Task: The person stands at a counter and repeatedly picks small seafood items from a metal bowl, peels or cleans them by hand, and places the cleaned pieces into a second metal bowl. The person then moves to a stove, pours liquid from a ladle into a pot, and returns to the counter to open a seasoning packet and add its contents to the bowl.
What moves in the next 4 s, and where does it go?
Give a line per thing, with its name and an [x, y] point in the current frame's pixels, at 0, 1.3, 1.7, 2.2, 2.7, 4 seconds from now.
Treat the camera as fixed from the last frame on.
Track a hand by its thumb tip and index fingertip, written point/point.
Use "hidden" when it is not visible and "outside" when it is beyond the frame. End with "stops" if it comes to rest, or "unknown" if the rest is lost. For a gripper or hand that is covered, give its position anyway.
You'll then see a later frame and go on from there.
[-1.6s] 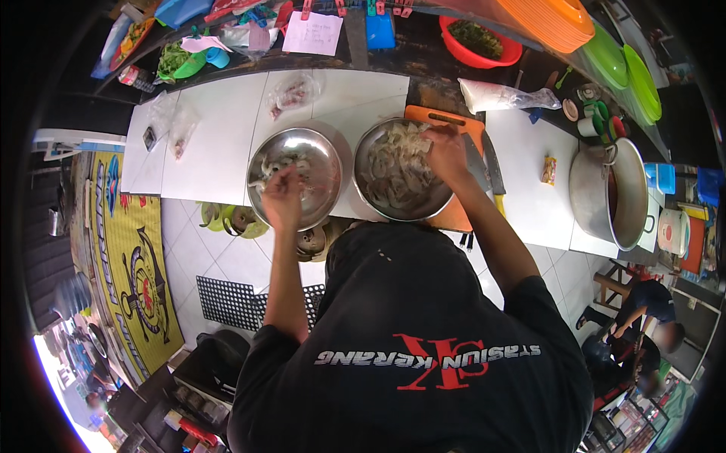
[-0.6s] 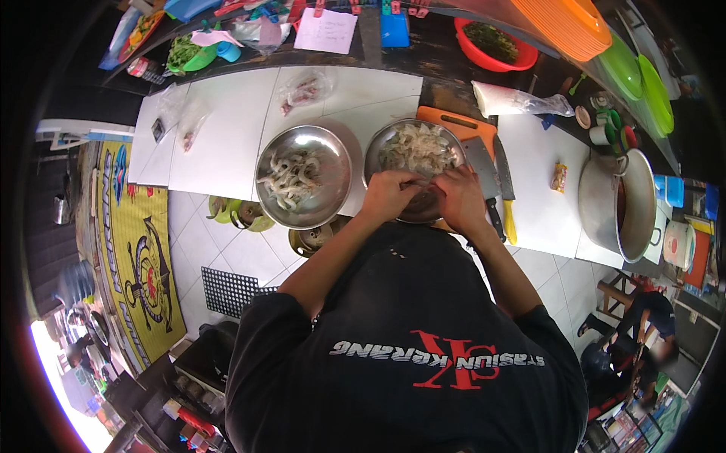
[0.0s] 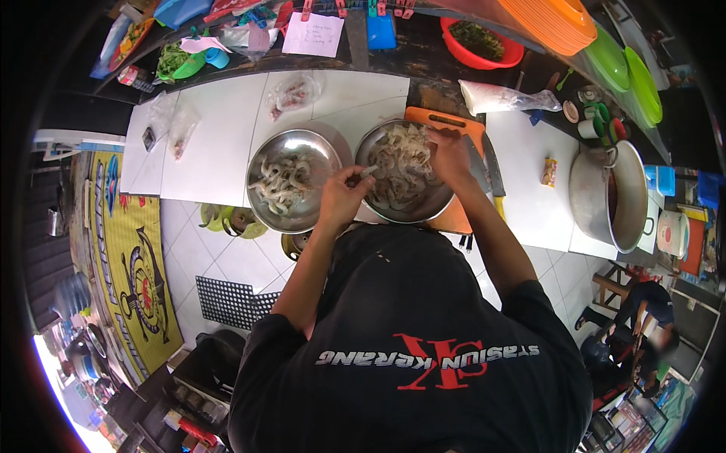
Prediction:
raw shrimp: [369, 171] [407, 182] [407, 183] [361, 174] hidden hidden
left hand: [372, 180]/[368, 174] [399, 187]/[402, 184] [401, 188]/[401, 183] [348, 175]/[349, 168] [349, 178]/[348, 166] [375, 166]/[374, 160]
right hand: [431, 143]/[426, 133] [409, 186]/[411, 184] [410, 187]/[411, 185] [427, 146]/[426, 141] [437, 179]/[435, 172] [406, 180]/[401, 171]

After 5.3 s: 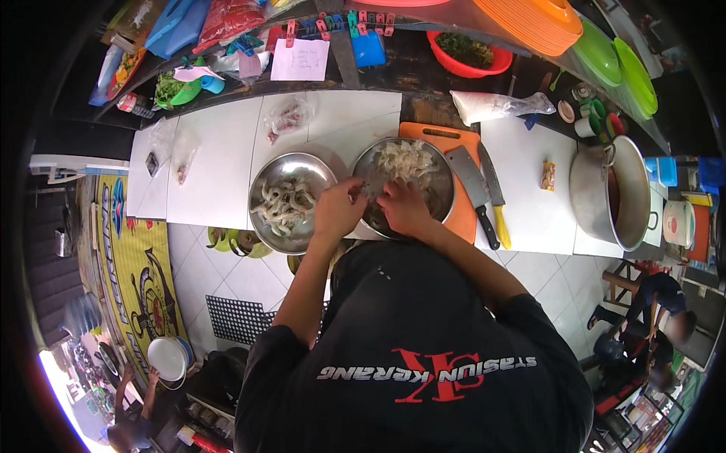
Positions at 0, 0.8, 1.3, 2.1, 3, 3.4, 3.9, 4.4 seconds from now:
raw shrimp: hidden [395, 206] [399, 210] [387, 202] [400, 198] [370, 193] hidden hidden
left hand: [361, 195]/[360, 182] [390, 199]/[390, 191] [396, 219]/[396, 207] [383, 205]/[385, 194] [394, 199]/[394, 194] [362, 193]/[361, 187] [300, 200]/[297, 190] [388, 202]/[386, 189]
right hand: [389, 208]/[386, 199] [406, 215]/[406, 204] [405, 217]/[408, 213] [395, 206]/[392, 197] [405, 192]/[404, 193] [413, 173]/[413, 170] [397, 203]/[391, 200] [403, 198]/[402, 192]

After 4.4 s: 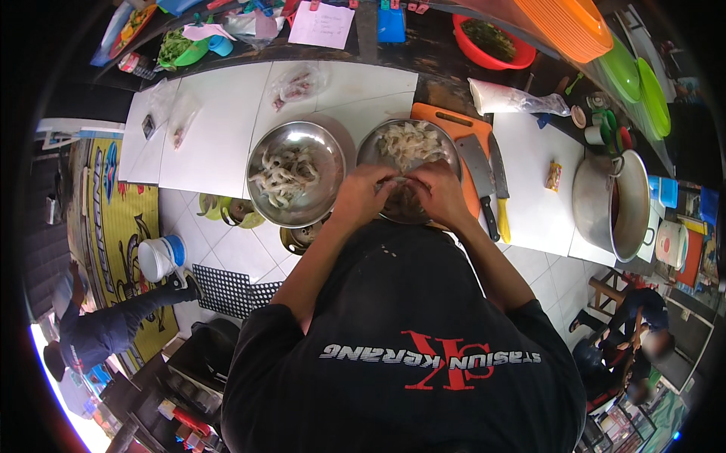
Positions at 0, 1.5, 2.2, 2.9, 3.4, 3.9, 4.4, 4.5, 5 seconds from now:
raw shrimp: [399, 180] [400, 174] [390, 174] [294, 166] hidden hidden hidden hidden hidden
raw shrimp: hidden hidden hidden hidden hidden [413, 189] [408, 187] [410, 188] [383, 175]
left hand: [394, 186]/[393, 173] [394, 179]/[394, 168] [381, 174]/[380, 162] [308, 166]/[305, 156] [383, 185]/[378, 167] [406, 194]/[406, 182] [405, 189]/[404, 184] [405, 189]/[403, 183] [380, 176]/[382, 170]
right hand: [410, 184]/[409, 178] [403, 184]/[404, 180] [416, 163]/[414, 164] [438, 149]/[432, 139] [408, 185]/[403, 176] [416, 194]/[412, 179] [414, 189]/[414, 187] [414, 190]/[415, 189] [423, 158]/[421, 154]

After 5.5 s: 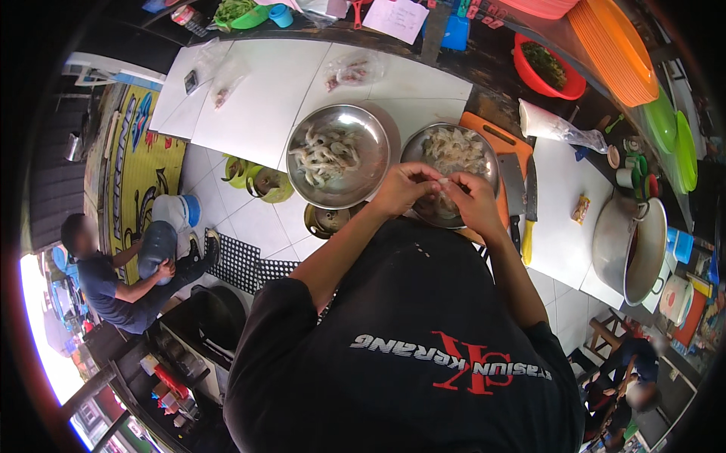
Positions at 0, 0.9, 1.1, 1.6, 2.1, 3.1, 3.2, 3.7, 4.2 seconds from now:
raw shrimp: [444, 182] [441, 179] [444, 183] [336, 150] hidden hidden hidden hidden hidden
raw shrimp: hidden hidden hidden hidden hidden [450, 194] [445, 191] [427, 181] [445, 183]
left hand: [437, 185]/[441, 180] [440, 179]/[440, 174] [440, 181]/[442, 175] [341, 153]/[338, 145] [433, 189]/[436, 171] [441, 197]/[441, 189] [438, 194]/[437, 189] [421, 181]/[423, 174] [437, 188]/[439, 182]
right hand: [445, 185]/[444, 187] [448, 180]/[449, 177] [455, 177]/[453, 175] [479, 163]/[477, 156] [452, 193]/[454, 188] [454, 194]/[458, 196] [453, 191]/[456, 193] [472, 162]/[470, 155] [447, 187]/[448, 185]

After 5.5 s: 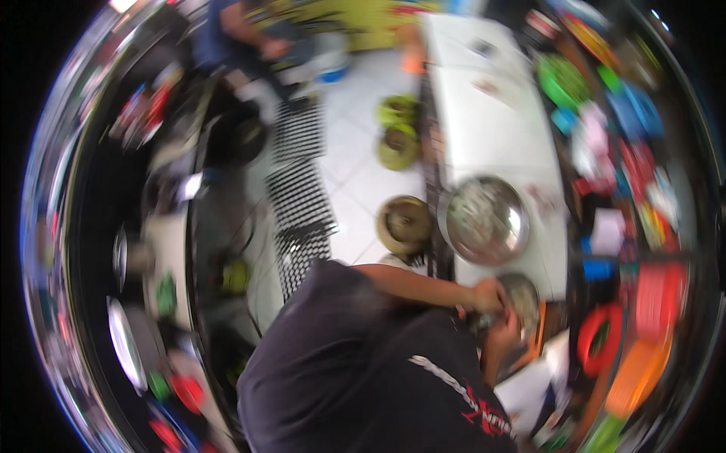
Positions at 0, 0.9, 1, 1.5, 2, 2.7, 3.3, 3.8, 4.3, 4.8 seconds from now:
raw shrimp: hidden hidden [470, 317] [480, 311] [493, 322] [495, 322] [496, 305] [498, 319] [517, 324] [513, 322]
left hand: [498, 312]/[501, 307] [492, 254]/[502, 247] [488, 283]/[501, 277] [476, 308]/[489, 311] [487, 321]/[500, 321] [491, 321]/[495, 319] [497, 302]/[501, 302] [499, 315]/[504, 316] [517, 323]/[521, 321] [511, 316]/[512, 315]
right hand: [503, 312]/[505, 306] [476, 323]/[479, 322] [466, 323]/[470, 323] [466, 318]/[472, 316] [493, 327]/[487, 326] [496, 328]/[494, 328] [522, 327]/[527, 325] [498, 320]/[493, 318] [512, 328]/[512, 328] [511, 325]/[516, 325]

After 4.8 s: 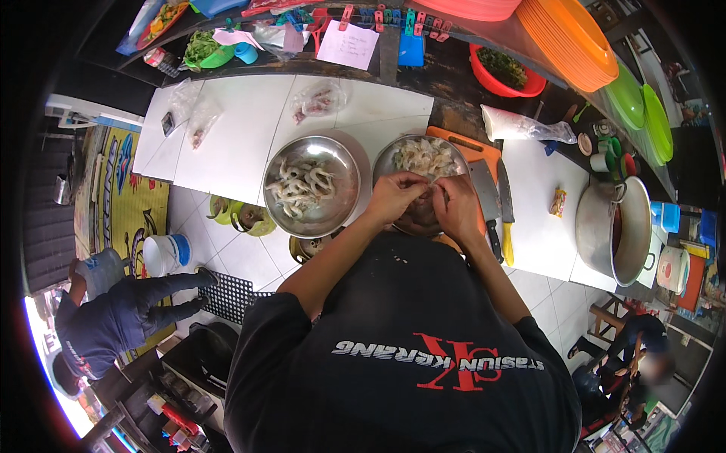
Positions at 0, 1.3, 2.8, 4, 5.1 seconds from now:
raw shrimp: [432, 185] [301, 183] hidden hidden hidden
raw shrimp: hidden hidden [422, 216] [413, 194] [415, 201]
left hand: [425, 185]/[426, 181] [304, 185]/[302, 176] [418, 221]/[419, 206] [409, 195]/[412, 192] [405, 200]/[407, 194]
right hand: [433, 191]/[437, 184] [438, 177]/[434, 167] [430, 219]/[432, 219] [417, 202]/[414, 189] [430, 190]/[428, 191]

